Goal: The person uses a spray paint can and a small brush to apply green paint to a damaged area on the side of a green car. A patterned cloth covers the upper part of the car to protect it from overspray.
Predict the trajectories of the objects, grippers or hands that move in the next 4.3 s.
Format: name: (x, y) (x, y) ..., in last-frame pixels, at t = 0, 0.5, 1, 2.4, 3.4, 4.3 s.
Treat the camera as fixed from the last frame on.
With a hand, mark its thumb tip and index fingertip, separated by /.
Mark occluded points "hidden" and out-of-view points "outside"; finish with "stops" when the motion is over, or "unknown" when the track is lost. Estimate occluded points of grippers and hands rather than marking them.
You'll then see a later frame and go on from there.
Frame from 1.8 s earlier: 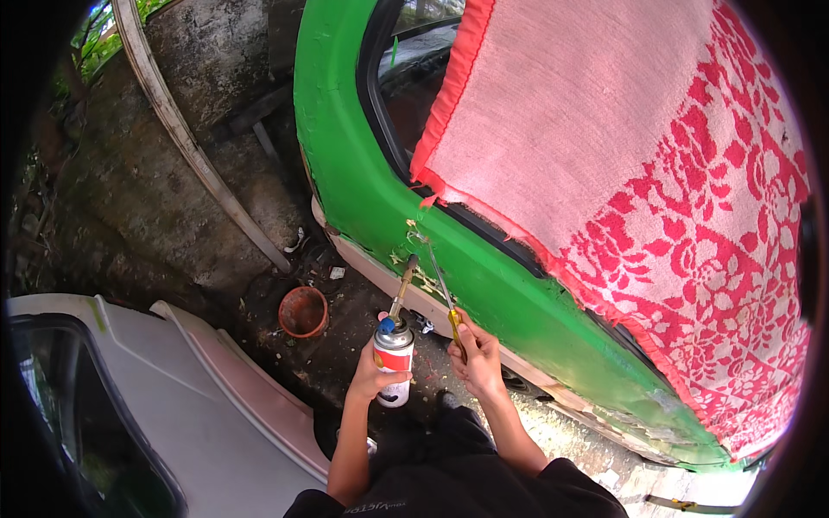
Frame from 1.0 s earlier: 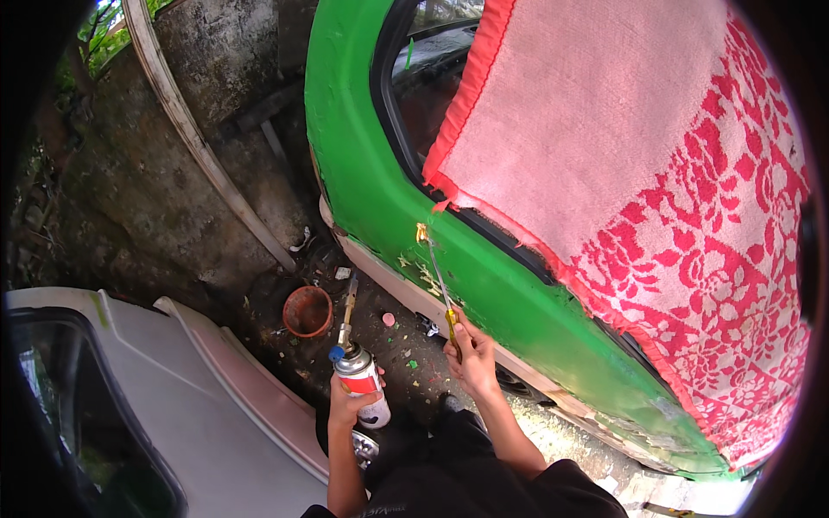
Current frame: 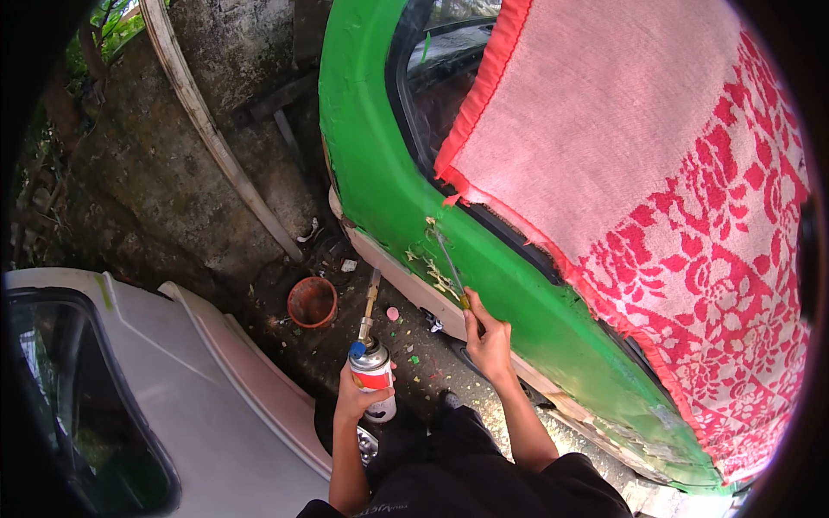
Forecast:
gas canister with torch head: (370, 368) (373, 370) (375, 369) (398, 347) (351, 367) (356, 367)
yellow-handled screwdriver: (460, 287) (459, 288) (460, 291) (463, 306) (451, 295) (459, 301)
left hand: (395, 393)/(380, 357) (397, 395)/(382, 359) (399, 396)/(385, 359) (414, 377)/(411, 338) (378, 388)/(362, 357) (381, 389)/(366, 358)
right hand: (469, 311)/(470, 287) (465, 310)/(465, 286) (469, 315)/(470, 293) (472, 330)/(468, 312) (463, 320)/(458, 304) (470, 327)/(464, 312)

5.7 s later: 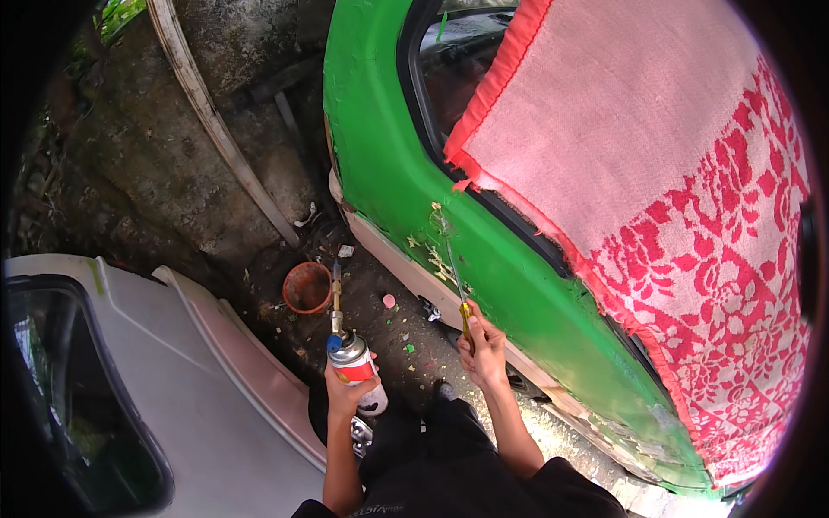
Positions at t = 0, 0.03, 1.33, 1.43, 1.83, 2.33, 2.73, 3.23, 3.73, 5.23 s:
gas canister with torch head: (351, 359) (353, 362) (359, 358) (359, 359) (377, 355) (384, 353) (408, 338) (401, 335) (376, 344) (358, 352)
yellow-handled screwdriver: (461, 291) (465, 296) (454, 289) (462, 288) (457, 286) (478, 295) (471, 297) (468, 297) (464, 293) (460, 290)
left hand: (381, 382)/(360, 352) (381, 383)/(360, 353) (388, 378)/(367, 348) (389, 380)/(368, 350) (399, 380)/(379, 346) (406, 378)/(389, 343) (424, 367)/(416, 326) (415, 364)/(409, 322) (394, 371)/(383, 334) (378, 378)/(369, 342)
right hand: (470, 317)/(464, 301) (473, 319)/(466, 302) (465, 310)/(461, 293) (471, 314)/(466, 298) (470, 313)/(464, 296) (490, 319)/(480, 303) (481, 323)/(475, 304) (472, 316)/(468, 295) stops

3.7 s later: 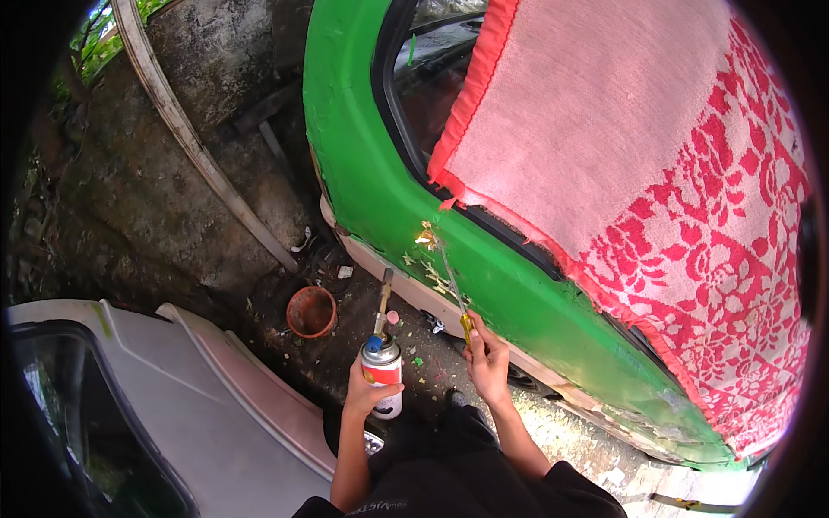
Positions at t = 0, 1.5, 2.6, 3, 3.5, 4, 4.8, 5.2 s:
gas canister with torch head: (381, 364) (364, 373) (378, 365) (374, 355) (371, 354) (327, 354) (352, 359) (336, 357)
yellow-handled screwdriver: (461, 306) (456, 302) (459, 303) (444, 304) (454, 307) (459, 302) (458, 306) (453, 309)
left hand: (401, 388)/(386, 353) (387, 396)/(373, 362) (398, 388)/(385, 351) (388, 382)/(382, 345) (383, 380)/(376, 341) (348, 378)/(338, 344) (373, 387)/(363, 350) (359, 383)/(345, 348)
right hand: (472, 327)/(467, 309) (467, 327)/(461, 310) (471, 327)/(464, 310) (457, 325)/(453, 308) (464, 333)/(460, 316) (470, 321)/(465, 305) (472, 329)/(466, 314) (463, 327)/(450, 330)

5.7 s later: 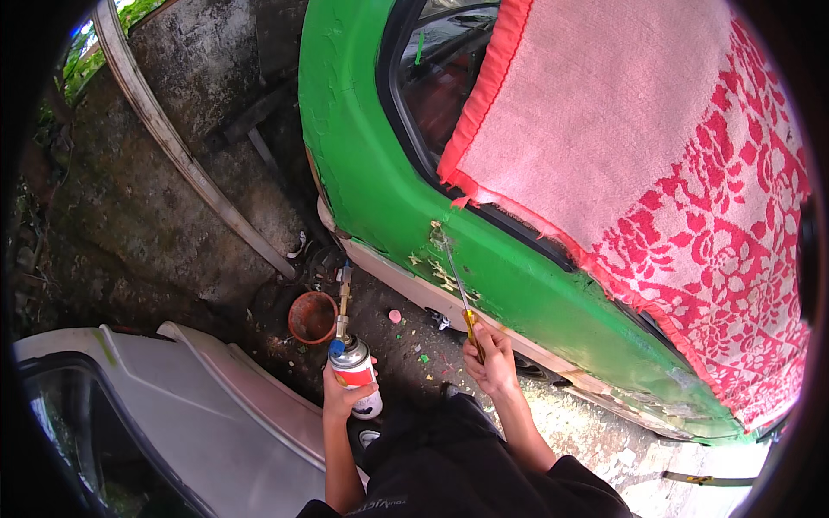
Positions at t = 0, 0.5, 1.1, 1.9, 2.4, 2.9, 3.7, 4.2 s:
gas canister with torch head: (351, 364) (363, 367) (376, 360) (364, 369) (352, 376) (358, 377) stops
left hand: (378, 387)/(361, 354) (387, 391)/(373, 358) (401, 386)/(387, 352) (391, 389)/(372, 357) (382, 394)/(362, 365) (387, 394)/(366, 364) stops

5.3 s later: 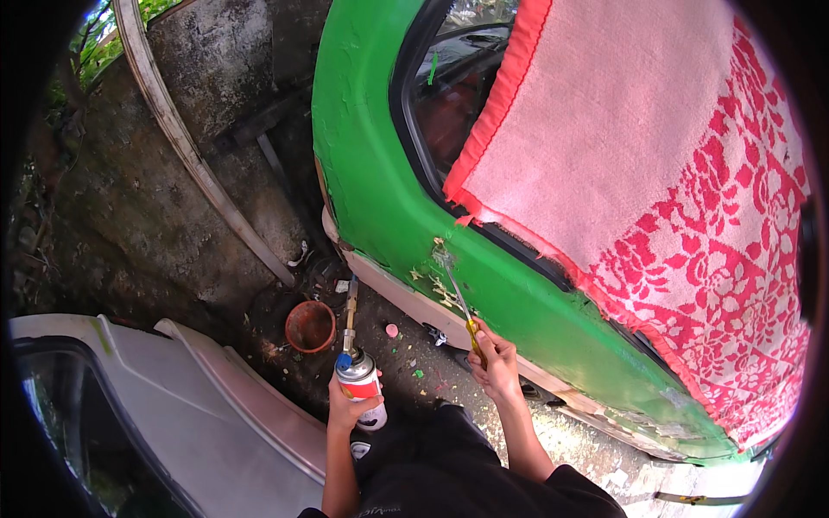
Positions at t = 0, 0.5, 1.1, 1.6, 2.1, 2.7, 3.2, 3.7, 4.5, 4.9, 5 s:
gas canister with torch head: (358, 376) (354, 372) (401, 357) (399, 361) (362, 373) (351, 380) (352, 390) (367, 384) (385, 381) (395, 377) (400, 373)
left hand: (383, 400)/(366, 367) (379, 395)/(362, 361) (416, 386)/(413, 347) (415, 391)/(412, 354) (385, 401)/(375, 365) (378, 407)/(365, 372) (377, 415)/(365, 380) (390, 412)/(380, 377) (404, 412)/(396, 373) (413, 407)/(410, 369) (415, 405)/(411, 367)

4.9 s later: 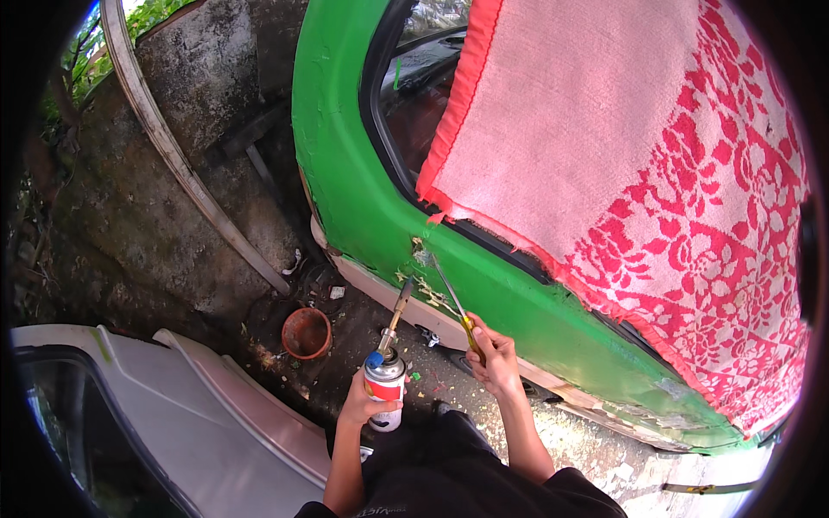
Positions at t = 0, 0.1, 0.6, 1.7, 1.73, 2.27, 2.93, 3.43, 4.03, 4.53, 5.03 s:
gas canister with torch head: (385, 377) (389, 373) (393, 366) (344, 393) (344, 393) (347, 398) (371, 388) (368, 390) (396, 364) (383, 362) (367, 364)
left hand: (403, 407)/(399, 369) (405, 405)/(401, 367) (411, 395)/(405, 357) (372, 412)/(354, 380) (372, 413)/(354, 380) (376, 415)/(357, 385) (401, 410)/(381, 378) (396, 412)/(381, 379) (413, 392)/(404, 354) (398, 390)/(395, 353) (382, 392)/(377, 354)
right hand: (474, 323)/(463, 310) (470, 324)/(460, 311) (469, 321)/(459, 308) (465, 327)/(463, 308) (466, 326)/(464, 307) (465, 320)/(462, 303) (468, 326)/(453, 337) (468, 328)/(453, 340) (471, 337)/(459, 350) (459, 334)/(444, 346) (460, 333)/(445, 344)

